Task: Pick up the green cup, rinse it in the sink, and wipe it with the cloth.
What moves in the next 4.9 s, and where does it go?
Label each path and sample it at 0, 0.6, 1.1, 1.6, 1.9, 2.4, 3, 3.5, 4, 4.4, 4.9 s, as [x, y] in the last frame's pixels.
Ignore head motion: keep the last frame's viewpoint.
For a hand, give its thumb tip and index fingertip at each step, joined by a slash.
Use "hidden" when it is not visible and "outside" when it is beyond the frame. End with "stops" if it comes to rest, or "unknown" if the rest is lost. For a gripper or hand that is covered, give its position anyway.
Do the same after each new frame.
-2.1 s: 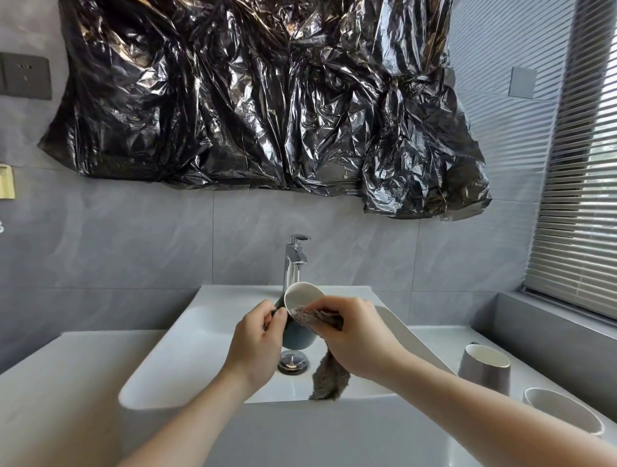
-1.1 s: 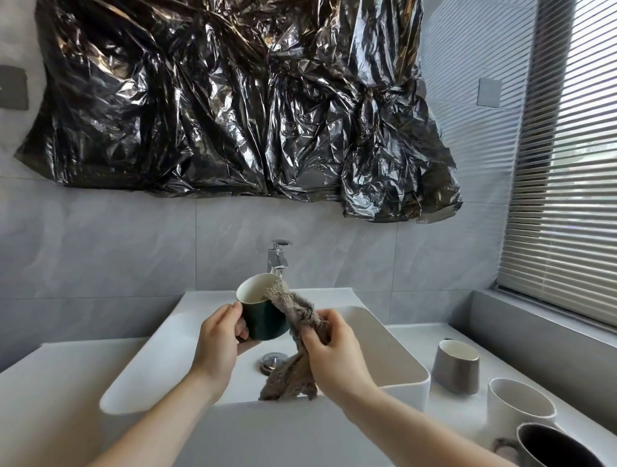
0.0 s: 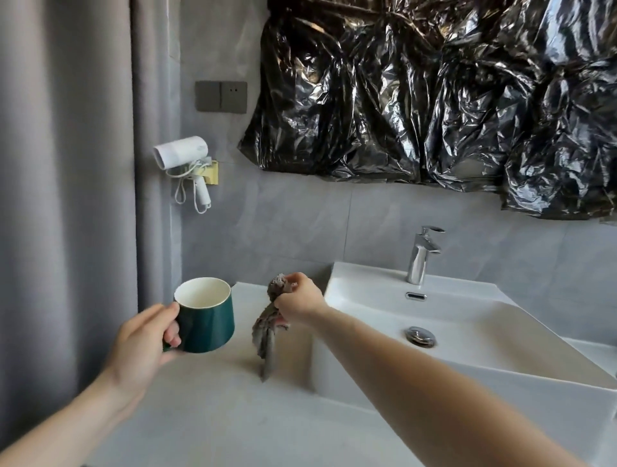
green cup: [204, 315] [221, 307] [251, 308] [397, 347] [565, 373] outside [604, 330] [595, 355] [608, 358] [607, 362] [597, 357]
gray-brown cloth: [270, 323] [279, 292] [288, 299] [288, 299] [288, 299] hidden hidden hidden hidden hidden hidden
left hand: [175, 306]/[162, 334] [204, 301]/[198, 317] [230, 299]/[223, 320] [361, 312]/[347, 350] [506, 332]/[504, 370] outside [589, 310]/[574, 320] [585, 336]/[565, 338] [604, 360]/[600, 365] [597, 363]/[588, 370] [589, 354]/[587, 351]
right hand: [283, 301]/[281, 287] [281, 278]/[280, 270] [306, 302]/[295, 303] [475, 409]/[464, 377] outside outside outside outside outside outside outside

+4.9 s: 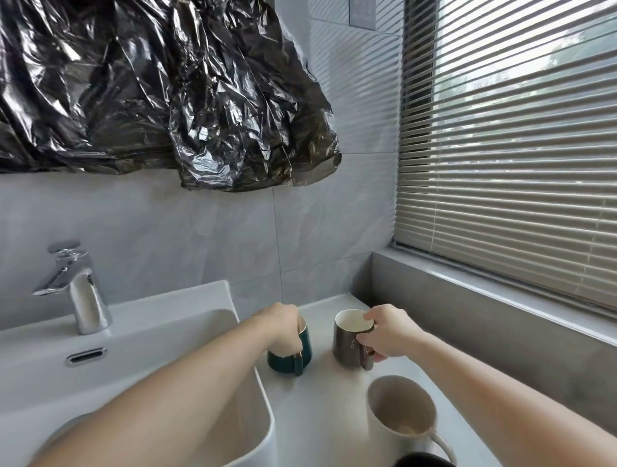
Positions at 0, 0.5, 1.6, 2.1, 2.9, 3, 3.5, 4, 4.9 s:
green cup: [292, 349] hidden [253, 314] stops
brown tapered mug: [353, 339] [296, 318] [288, 304] stops
white mug: [401, 419] [401, 419] [401, 419] [401, 419] [422, 443] [434, 443] [430, 397] [397, 345] [360, 303]
black mug: [424, 461] [424, 461] [424, 461] outside [361, 463] [363, 452] [365, 384] [351, 342] [331, 307]
left hand: [292, 343]/[287, 343] [257, 327]/[264, 313] [328, 398]/[325, 367] outside outside outside [369, 404]/[361, 380] [341, 346]/[338, 339] [334, 294]/[324, 296]
right hand: [363, 334]/[368, 312] [303, 313]/[310, 304] [360, 371]/[352, 348] outside [457, 443]/[461, 466] [470, 444]/[474, 465] [444, 401]/[452, 408] [405, 345]/[417, 328] [366, 301]/[375, 288]

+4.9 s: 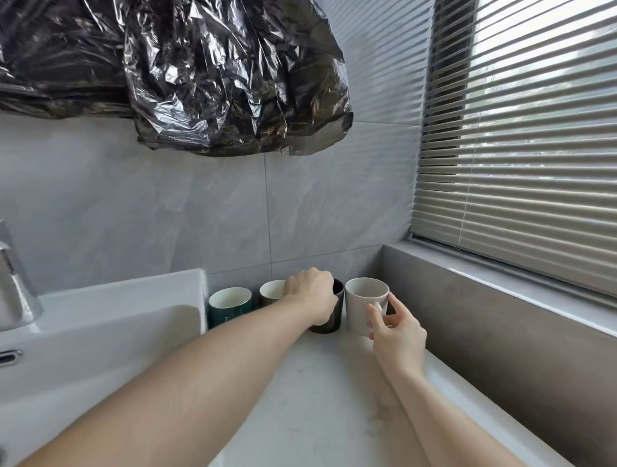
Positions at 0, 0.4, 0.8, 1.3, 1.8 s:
white mug: [366, 305] [360, 297] [356, 293] [349, 289] [349, 288]
left hand: [333, 292]/[322, 294] [332, 289]/[330, 295] [334, 285]/[320, 291] [329, 280]/[314, 285] [328, 279]/[312, 283]
right hand: [374, 303]/[386, 287] [375, 295]/[380, 282] [370, 291]/[376, 280] [366, 288]/[365, 273] [371, 295]/[377, 279]

